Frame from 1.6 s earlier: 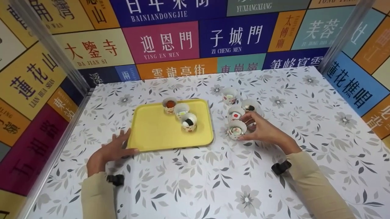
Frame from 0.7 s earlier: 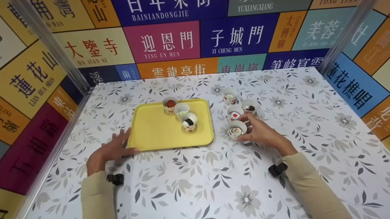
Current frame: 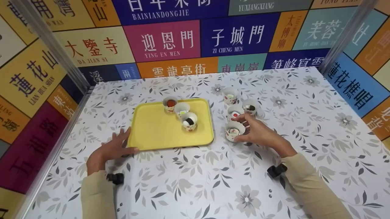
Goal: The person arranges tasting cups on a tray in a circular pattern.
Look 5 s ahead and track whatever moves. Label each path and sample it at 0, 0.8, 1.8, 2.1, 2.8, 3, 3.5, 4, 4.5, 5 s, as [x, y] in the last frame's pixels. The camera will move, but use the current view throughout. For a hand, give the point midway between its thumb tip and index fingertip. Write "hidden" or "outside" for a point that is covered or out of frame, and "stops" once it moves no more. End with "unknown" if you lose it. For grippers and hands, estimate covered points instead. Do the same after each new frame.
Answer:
paper cup with orange-and-green sushi roll: [235, 131] [222, 135] [193, 135] [189, 134] [181, 134] stops
right hand: [238, 126] [225, 129] [196, 132] [191, 131] [185, 130] [184, 129] [184, 128] [188, 128] [201, 119] [223, 105]

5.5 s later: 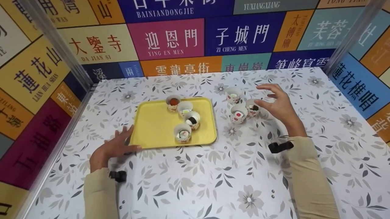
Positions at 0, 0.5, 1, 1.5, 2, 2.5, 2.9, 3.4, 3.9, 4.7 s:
paper cup with seaweed rice ball: [253, 108] [253, 108] [253, 108] [254, 108] [255, 106] [257, 102] [253, 96] [243, 95] [225, 97] [195, 106]
right hand: [258, 91] [262, 94] [261, 99] [257, 102] [257, 102] [260, 95] [256, 89] [246, 89] [228, 91] [197, 100]

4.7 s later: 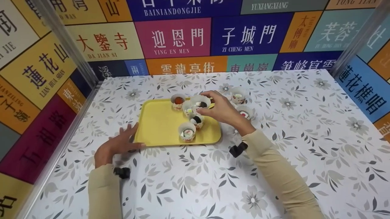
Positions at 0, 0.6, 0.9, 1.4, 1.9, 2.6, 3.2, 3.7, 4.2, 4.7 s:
paper cup with seaweed rice ball: [200, 105] [179, 110] [170, 117] [169, 126] [169, 130] stops
right hand: [202, 99] [180, 106] [172, 112] [172, 124] [172, 127] [181, 114] [209, 101] [234, 99] [247, 101] [247, 105]

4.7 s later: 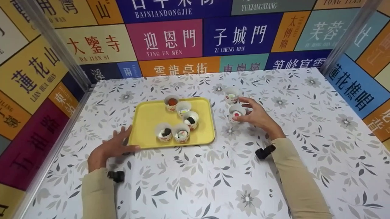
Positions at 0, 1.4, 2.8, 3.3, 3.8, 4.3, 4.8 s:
paper cup with red-centered sushi roll: [237, 113] [228, 109] [179, 106] [168, 107] [157, 108] [154, 113] [154, 111]
right hand: [239, 105] [230, 105] [182, 103] [171, 103] [161, 104] [158, 110] [157, 107]

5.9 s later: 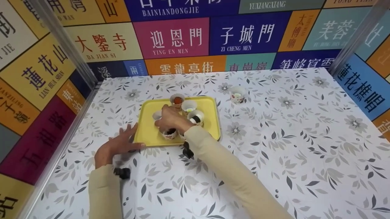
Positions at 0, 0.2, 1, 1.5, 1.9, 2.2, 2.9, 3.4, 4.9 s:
right hand: [166, 115] [165, 116] [179, 94] [197, 90] [216, 87] [229, 88] [243, 88] stops

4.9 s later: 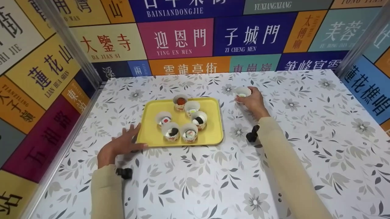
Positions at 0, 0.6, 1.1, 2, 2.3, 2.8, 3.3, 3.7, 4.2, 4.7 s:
paper cup with green-centered sushi roll: [243, 94] [230, 89] [218, 83] [187, 87] [179, 89] [168, 93] [164, 98] [163, 101] [164, 105] [166, 106]
right hand: [246, 90] [233, 86] [219, 80] [189, 83] [182, 86] [172, 90] [168, 95] [167, 98] [169, 101] [170, 102]

